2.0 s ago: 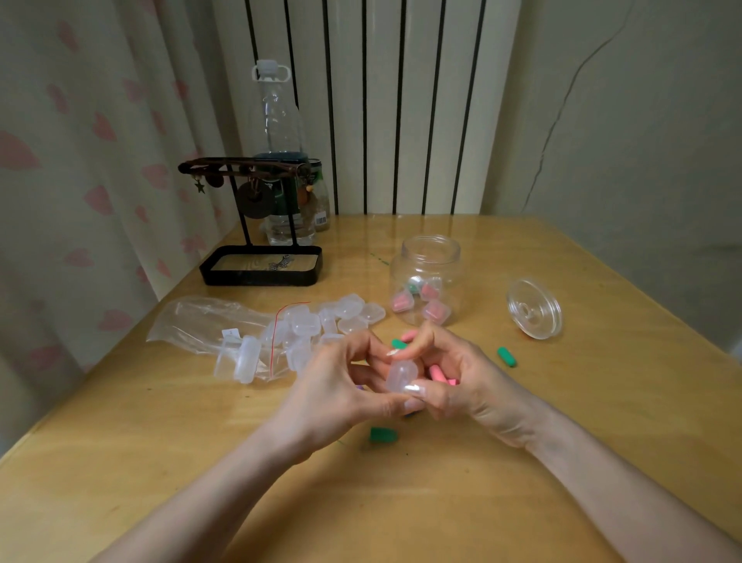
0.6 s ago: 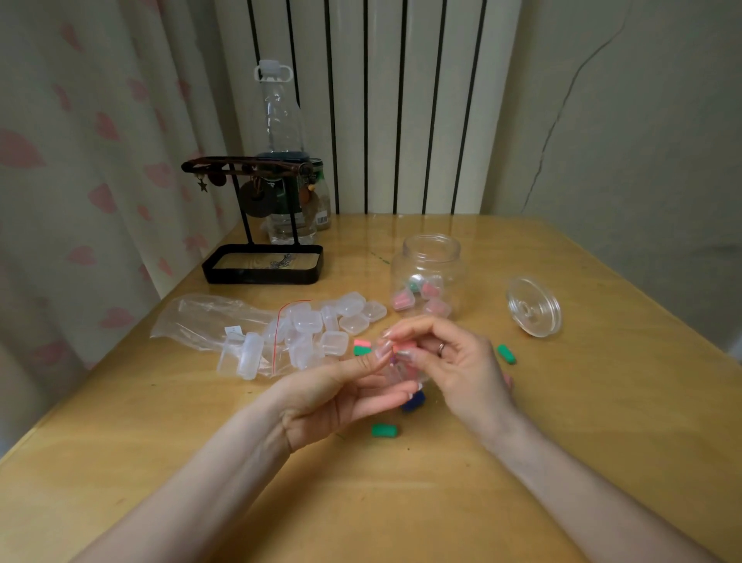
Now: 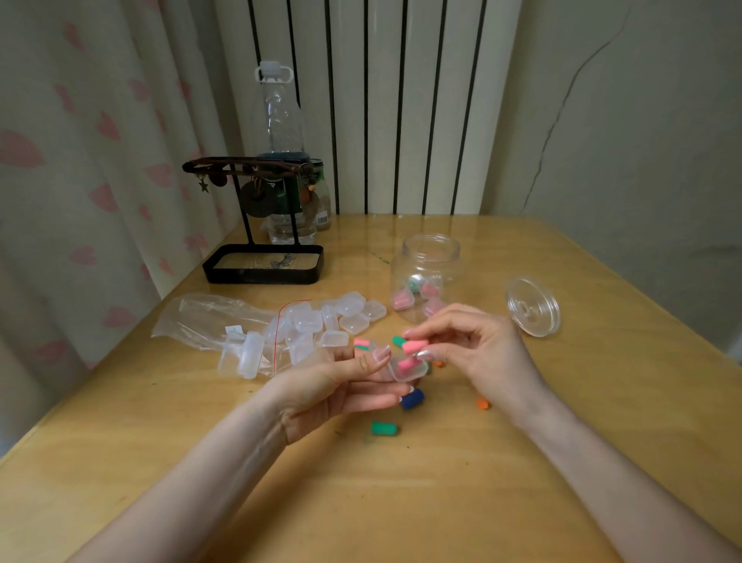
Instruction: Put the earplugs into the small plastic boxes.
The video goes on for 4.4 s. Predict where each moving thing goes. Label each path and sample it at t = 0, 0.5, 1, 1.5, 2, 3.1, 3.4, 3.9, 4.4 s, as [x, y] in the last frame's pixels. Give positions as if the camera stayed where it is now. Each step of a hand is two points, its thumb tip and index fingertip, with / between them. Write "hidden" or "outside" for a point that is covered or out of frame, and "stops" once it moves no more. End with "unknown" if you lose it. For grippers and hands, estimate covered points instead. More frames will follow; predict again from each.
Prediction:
small clear plastic box: [405, 368] [409, 377] [405, 374] [404, 381] [352, 339] hidden hidden hidden hidden
small clear plastic box: hidden hidden hidden hidden hidden hidden hidden [298, 313] [315, 314]
pink foam earplug: [407, 363] [407, 373] [404, 372] [403, 384] [352, 341] hidden hidden hidden hidden
pink foam earplug: [415, 346] [407, 353] [404, 350] [406, 377] hidden hidden hidden hidden hidden
orange foam earplug: hidden [450, 351] [450, 351] [450, 351] [450, 351] [460, 335] [448, 333] [433, 338] [434, 336]
left hand: [391, 354]/[406, 364] [398, 365]/[407, 377] [392, 356]/[410, 372] [396, 368]/[411, 385] [383, 350]/[365, 343] [326, 350]/[307, 324] [301, 320]/[299, 315] [297, 312]/[300, 303] [320, 311]/[308, 309]
right hand: [412, 357]/[408, 341] [401, 357]/[403, 351] [404, 355]/[408, 352] [405, 384]/[406, 365] [452, 346]/[445, 341] [452, 346]/[455, 340] [434, 344]/[429, 340] [420, 367]/[420, 342] [419, 347]/[417, 335]

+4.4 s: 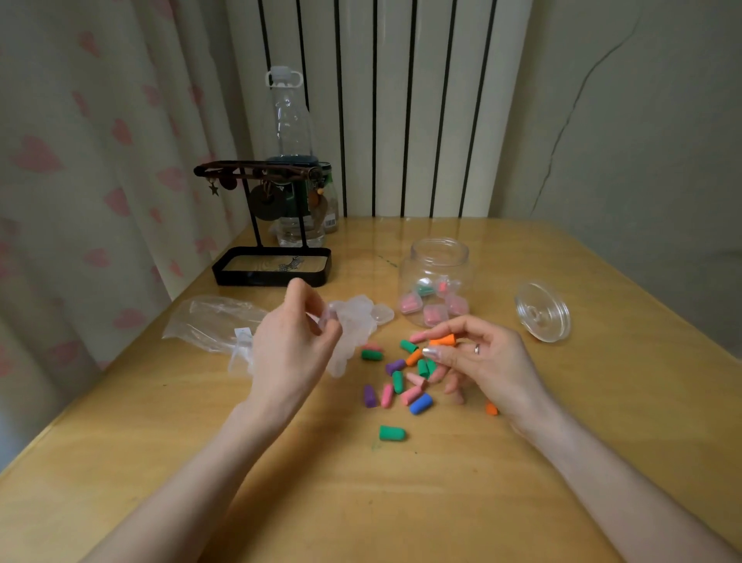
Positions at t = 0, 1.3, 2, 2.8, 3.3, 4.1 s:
small clear plastic box: [323, 318] [406, 369] [410, 368] [401, 361] [403, 361] [388, 318]
orange foam earplug: [443, 341] [414, 366] [416, 362] [413, 366] [412, 360] hidden
orange foam earplug: hidden [416, 377] [416, 376] [411, 372] [415, 373] [391, 324]
left hand: [329, 315]/[317, 313] [397, 343]/[421, 351] [400, 345]/[421, 350] [396, 345]/[419, 351] [397, 347]/[417, 347] [388, 320]/[395, 303]
right hand: [427, 352]/[426, 340] [416, 380]/[412, 362] [416, 371]/[416, 348] [408, 375]/[415, 362] [415, 358]/[424, 357] [470, 339]/[460, 328]

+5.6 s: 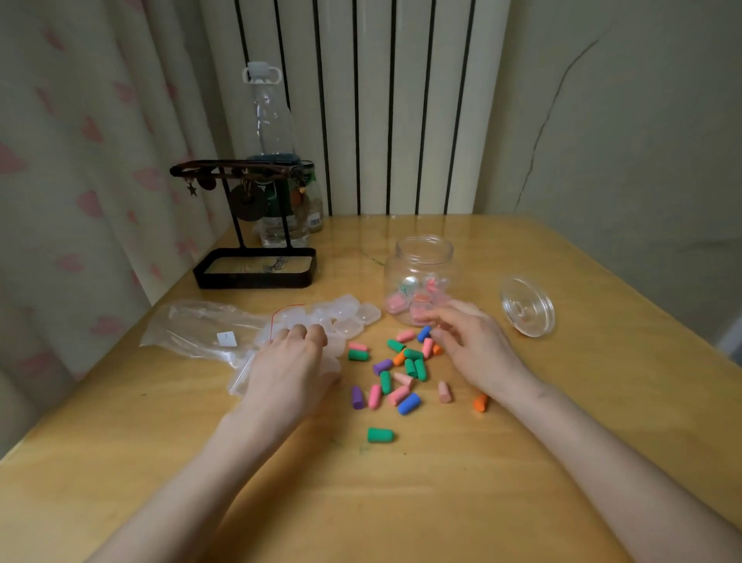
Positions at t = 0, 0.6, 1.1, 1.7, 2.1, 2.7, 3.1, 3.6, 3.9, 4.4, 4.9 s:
small clear plastic box: hidden [321, 326] [350, 323] [388, 360] [387, 365] [368, 332] [390, 354] [400, 362] [397, 351] [422, 334] hidden
pink foam earplug: [358, 347] hidden hidden [416, 370] [417, 382] [431, 348] [405, 355] [413, 376] [409, 363] [422, 337] hidden
pink foam earplug: [406, 335] hidden hidden [428, 364] [428, 377] [443, 346] [428, 348] [411, 351] [411, 353] [422, 331] hidden
left hand: [341, 357]/[324, 328] [327, 321]/[332, 301] [360, 334]/[360, 308] [400, 368]/[400, 354] [392, 371]/[396, 359] [366, 335]/[369, 309] [395, 360]/[394, 328] [410, 366]/[398, 325] [400, 360]/[399, 317] [384, 340]/[371, 333] [311, 342]/[312, 326]
right hand: [434, 333]/[415, 320] [360, 340]/[345, 338] [385, 328]/[370, 322] [393, 379]/[387, 344] [395, 382]/[379, 344] [404, 367]/[417, 326] [403, 362]/[395, 352] [408, 349]/[411, 346] [408, 346]/[397, 336] [405, 343]/[406, 331] [436, 239]/[425, 224]

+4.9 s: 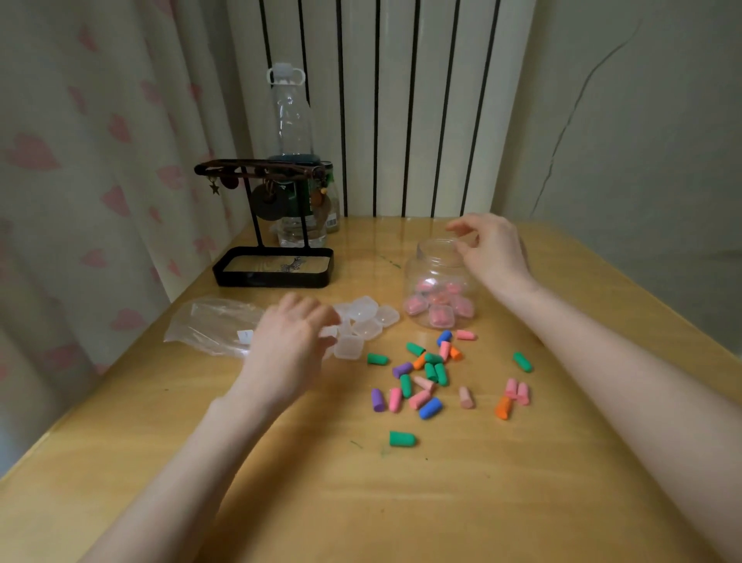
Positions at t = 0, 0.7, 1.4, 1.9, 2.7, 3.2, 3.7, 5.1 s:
small clear plastic box: hidden [345, 321] [398, 349] [407, 368] [409, 376] [408, 355] [410, 348] [421, 363]
green foam earplug: [378, 360] [378, 360] [452, 375] [449, 366] [469, 345] [416, 372] [425, 372] [417, 365]
green foam earplug: [416, 349] [429, 359] [442, 369] [456, 363] [482, 351] [440, 350] [423, 352] [415, 358]
left hand: [331, 343]/[332, 327] [357, 320]/[361, 287] [420, 374]/[404, 338] [412, 378]/[415, 367] [410, 397]/[413, 386] [418, 384]/[420, 356] [414, 375]/[429, 356] [417, 370]/[432, 371]
right hand: [458, 242]/[447, 227] [375, 348]/[367, 333] [432, 364]/[414, 352] [403, 391]/[408, 345] [432, 347]/[416, 332] [407, 355]/[410, 357] [417, 358]/[408, 342] [406, 386]/[390, 341]

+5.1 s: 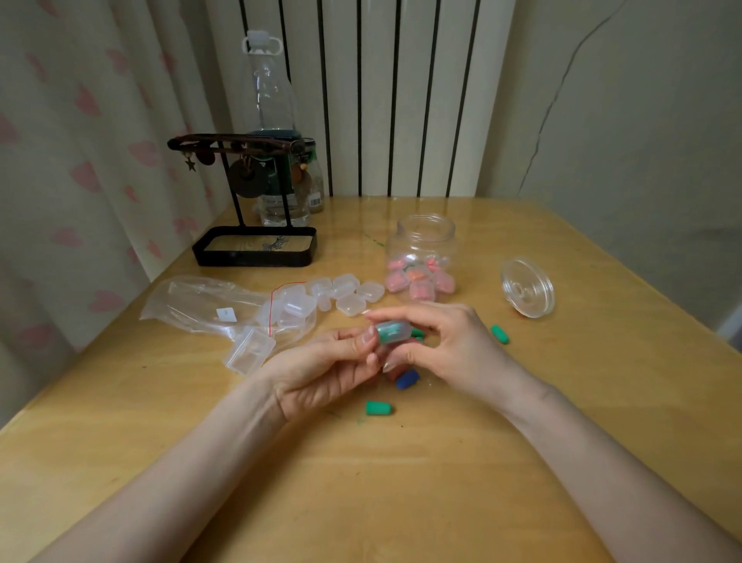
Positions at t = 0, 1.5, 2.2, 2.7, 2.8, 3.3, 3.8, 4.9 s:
small clear plastic box: [393, 332] hidden [443, 274] stops
small clear plastic box: hidden [343, 308] [374, 316] [391, 341] [392, 343] [394, 347] [392, 331] [398, 345]
pink foam earplug: hidden hidden [422, 318] hidden hidden hidden [445, 315] [406, 335]
pink foam earplug: hidden [424, 323] hidden hidden hidden hidden [456, 331] hidden
left hand: [388, 338]/[406, 341] [357, 312]/[363, 283] [377, 318]/[390, 298] [401, 332]/[400, 344] [413, 339]/[407, 344] [416, 346]/[407, 345] [383, 310]/[415, 321] [384, 315]/[405, 334]
right hand: [382, 357]/[366, 313] [431, 312]/[418, 308] [417, 321]/[393, 304] [378, 365]/[381, 319] [384, 365]/[388, 326] [389, 362]/[407, 335] [393, 350]/[410, 318] [394, 337]/[400, 331]

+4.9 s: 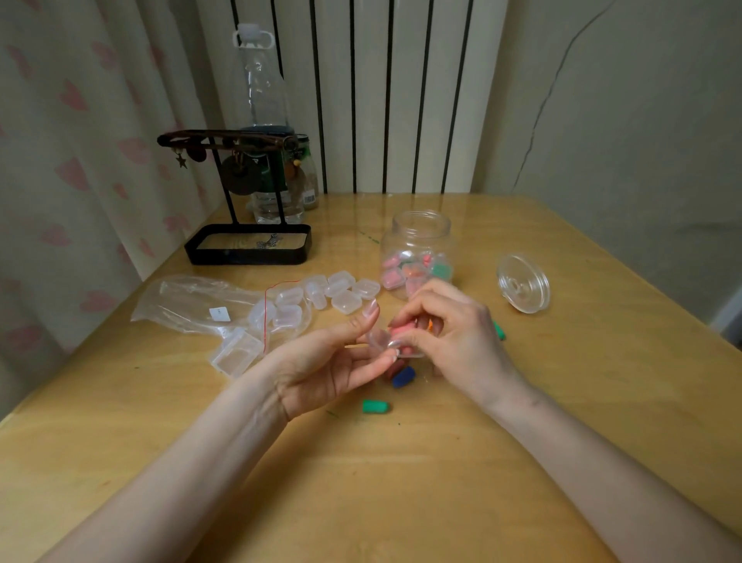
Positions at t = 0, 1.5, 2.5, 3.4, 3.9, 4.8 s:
small clear plastic box: [394, 342] [393, 332] [369, 336] hidden hidden hidden
pink foam earplug: [402, 332] [406, 337] [366, 337] hidden hidden hidden
pink foam earplug: hidden [406, 316] [370, 332] hidden hidden hidden
orange foam earplug: [394, 328] [394, 328] [394, 328] [394, 328] [394, 328] [422, 326]
left hand: [380, 312]/[401, 331] [375, 293]/[406, 313] [393, 343]/[395, 352] [349, 324]/[347, 299] [349, 315]/[352, 299] [375, 318]/[379, 302]
right hand: [390, 334]/[396, 328] [403, 319]/[399, 311] [375, 374]/[373, 283] [427, 214]/[417, 210] [413, 302]/[401, 293] [416, 316]/[396, 315]

